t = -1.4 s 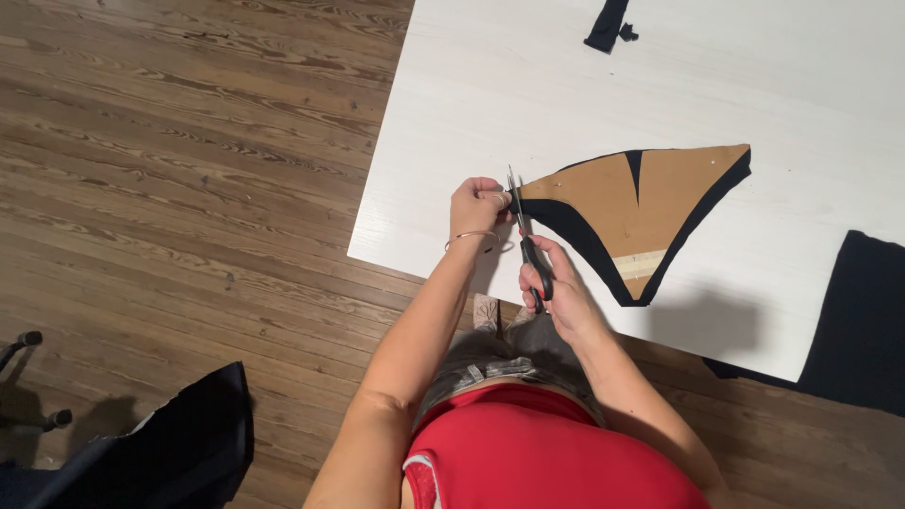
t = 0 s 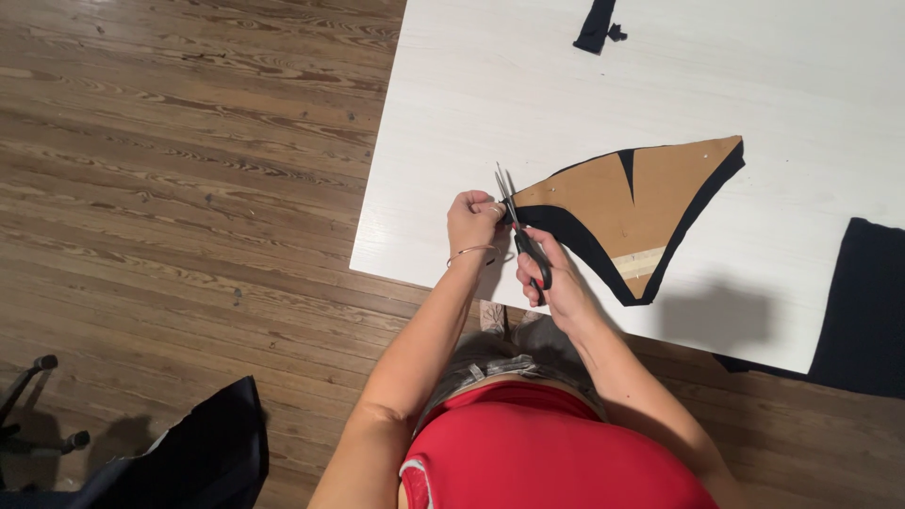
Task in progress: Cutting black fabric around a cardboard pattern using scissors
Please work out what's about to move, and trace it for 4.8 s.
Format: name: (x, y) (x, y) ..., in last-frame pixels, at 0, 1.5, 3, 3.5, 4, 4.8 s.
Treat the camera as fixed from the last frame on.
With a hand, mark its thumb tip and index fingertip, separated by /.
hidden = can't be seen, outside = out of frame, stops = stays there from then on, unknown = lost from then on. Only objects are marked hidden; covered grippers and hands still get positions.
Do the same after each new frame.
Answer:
black-handled scissors: (519, 230) (726, 427) (698, 437) (688, 424) (690, 421) (683, 418)
cardboard pattern pinned to black fabric: (635, 209) (606, 258) (628, 260) stops
left hand: (501, 209)/(488, 201) (585, 354)/(573, 340) (614, 327)/(610, 328) (634, 346)/(620, 346) (645, 357)/(627, 349) (643, 357)/(627, 352)
right hand: (519, 251)/(521, 233) (741, 488)/(693, 424) (717, 484)/(674, 436) (690, 462)/(675, 433) (693, 457)/(678, 433) (676, 456)/(671, 428)

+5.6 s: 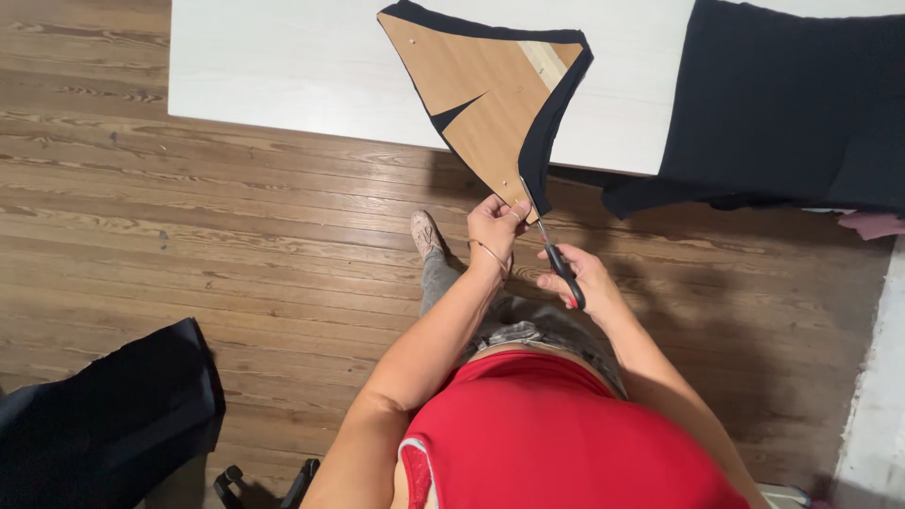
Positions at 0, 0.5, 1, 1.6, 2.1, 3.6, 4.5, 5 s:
black-handled scissors: (549, 245) (550, 246) (550, 241) (553, 244) (555, 246) (552, 244) (523, 236) (524, 234)
cardboard pattern pinned to black fabric: (489, 95) (493, 102) (496, 109) (503, 114) (507, 116) (516, 121) stops
left hand: (525, 204)/(520, 201) (526, 212)/(520, 210) (524, 194)/(519, 195) (528, 202)/(522, 200) (528, 192)/(522, 190) (532, 186)/(524, 184) (528, 182)/(515, 180) (523, 183)/(514, 183)
right hand: (535, 281)/(542, 260) (535, 282)/(541, 255) (536, 268)/(539, 249) (530, 265)/(536, 239) (534, 272)/(539, 252) (532, 263)/(537, 242) (499, 239)/(507, 259) (494, 228)/(502, 250)

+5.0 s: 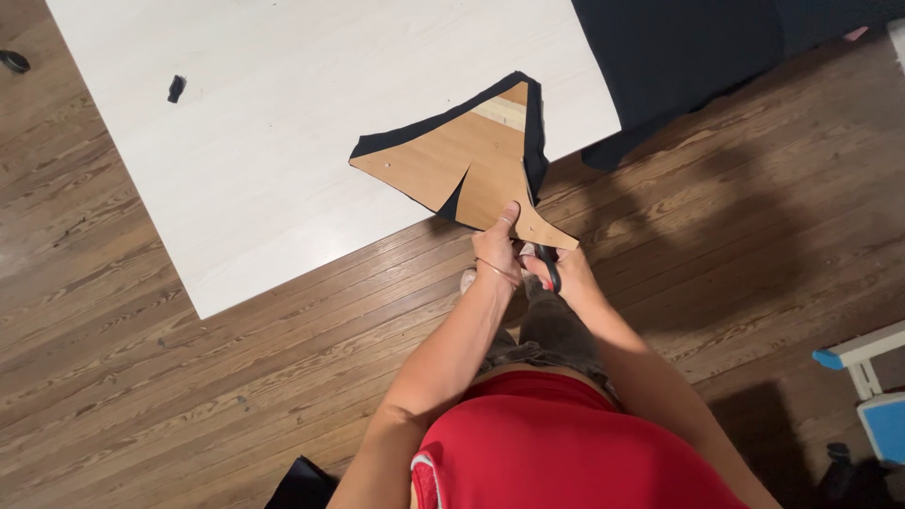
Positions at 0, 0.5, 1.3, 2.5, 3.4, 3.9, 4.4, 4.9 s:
black-handled scissors: (543, 249) (556, 243) (558, 250) (554, 245) (558, 239) (556, 244) (523, 177) (520, 177)
cardboard pattern pinned to black fabric: (477, 160) (481, 163) (475, 178) (469, 188) (470, 192) (472, 200) (475, 208) (473, 211)
left hand: (515, 201)/(507, 203) (499, 189)/(488, 189) (495, 202)/(491, 202) (496, 207)/(494, 216) (510, 214)/(514, 227) (509, 220)/(513, 230) (511, 230)/(512, 240) (507, 236)/(509, 244)
right hand: (515, 259)/(533, 273) (527, 250)/(539, 256) (520, 252)/(547, 267) (524, 240)/(530, 197) (527, 217)/(535, 185) (532, 221)/(534, 188) (526, 215)/(521, 200) (523, 211)/(523, 189)

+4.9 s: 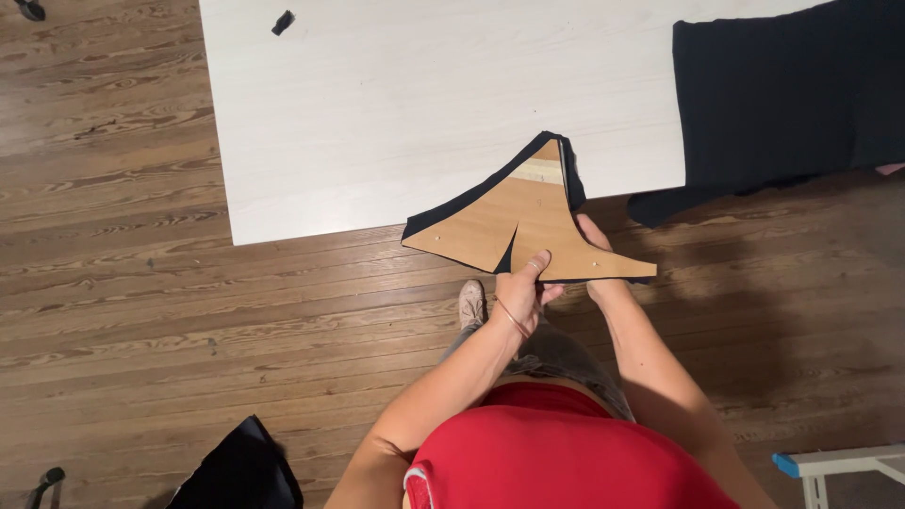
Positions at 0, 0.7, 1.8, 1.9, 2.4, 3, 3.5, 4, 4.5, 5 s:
black-handled scissors: (570, 201) (571, 200) (569, 76) (567, 41) outside outside outside outside outside outside
cardboard pattern pinned to black fabric: (522, 218) (522, 218) (521, 128) (499, 58) outside (384, 25) (361, 15) outside outside (380, 2)
left hand: (549, 250)/(545, 259) (549, 251)/(543, 263) (454, 22)/outside outside outside outside outside outside outside outside
right hand: (563, 234)/(569, 213) (551, 230)/(554, 215) (517, 78)/(518, 31) (528, 17)/outside (488, 56)/(489, 9) (427, 41)/(438, 6) (396, 3)/outside (413, 16)/outside outside outside

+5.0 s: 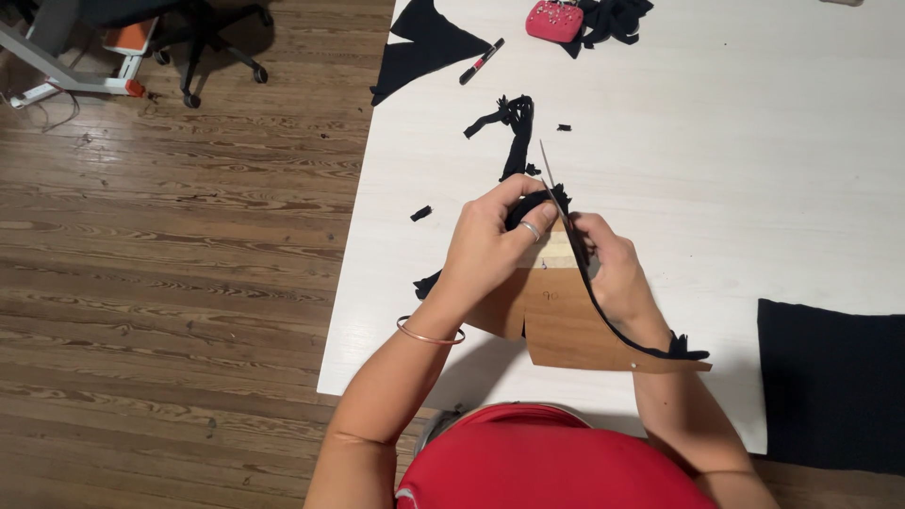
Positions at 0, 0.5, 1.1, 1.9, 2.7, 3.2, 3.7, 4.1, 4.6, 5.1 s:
black-handled scissors: (568, 223) (566, 231) (621, 248) (653, 240) (598, 241) (604, 285) (555, 259) (555, 261) (562, 264) (580, 222)
cardboard pattern pinned to black fabric: (544, 296) (545, 297) (448, 335) (488, 311) (486, 313) (492, 324) (493, 328) stops
long strip of black fabric: hidden hidden (528, 216) (528, 216) (566, 190) stops
left hand: (548, 209)/(552, 205) (548, 214)/(550, 211) (474, 253)/(484, 252) (500, 282)/(487, 252) (503, 255)/(476, 244) (520, 268)/(516, 258) (526, 259)/(523, 253) (524, 262)/(522, 255) (526, 264)/(523, 257) (530, 262)/(529, 258)
right hand: (547, 269)/(559, 237) (550, 269)/(555, 243) (617, 311)/(589, 252) (621, 279)/(648, 238) (589, 283)/(604, 248) (621, 323)/(606, 287) (575, 299)/(557, 254) (577, 300)/(560, 258) (580, 304)/(565, 263) (582, 264)/(585, 220)

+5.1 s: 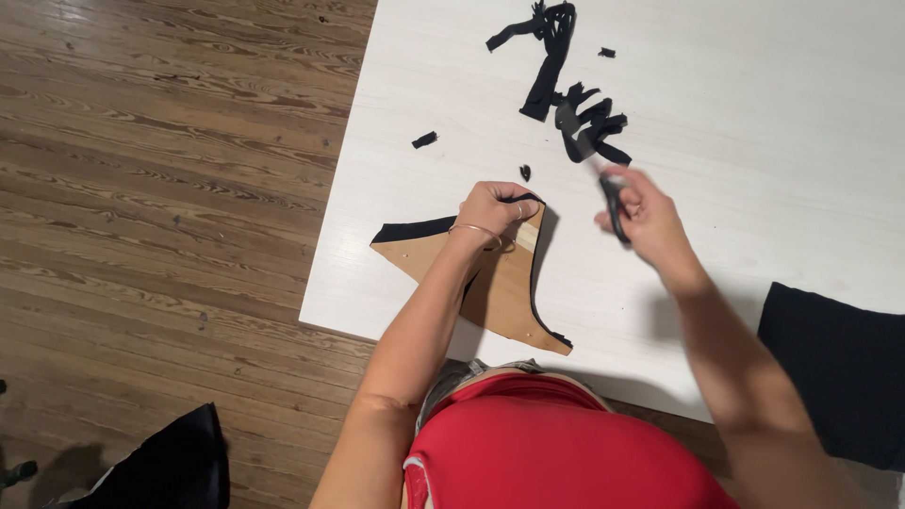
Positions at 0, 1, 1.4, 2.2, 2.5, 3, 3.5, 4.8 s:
black-handled scissors: (601, 173) (682, 295) (626, 263) (603, 345) (610, 351) (596, 333) (600, 334) (595, 324)
cardboard pattern pinned to black fabric: (492, 279) (510, 239) (498, 236) (500, 235) (499, 235) (509, 242) (515, 244) (522, 248)
left hand: (538, 213)/(538, 207) (573, 317)/(594, 282) (443, 311)/(472, 293) (521, 319)/(534, 310) (548, 282)/(544, 289) (560, 291)/(556, 301) (575, 297)/(565, 302) (581, 305)/(572, 305)
right hand: (594, 220)/(608, 170) (643, 316)/(684, 295) (611, 308)/(632, 257) (618, 386)/(607, 345) (624, 389)/(610, 347) (602, 371)/(596, 332) (589, 372)/(594, 357) (580, 356)/(586, 344)

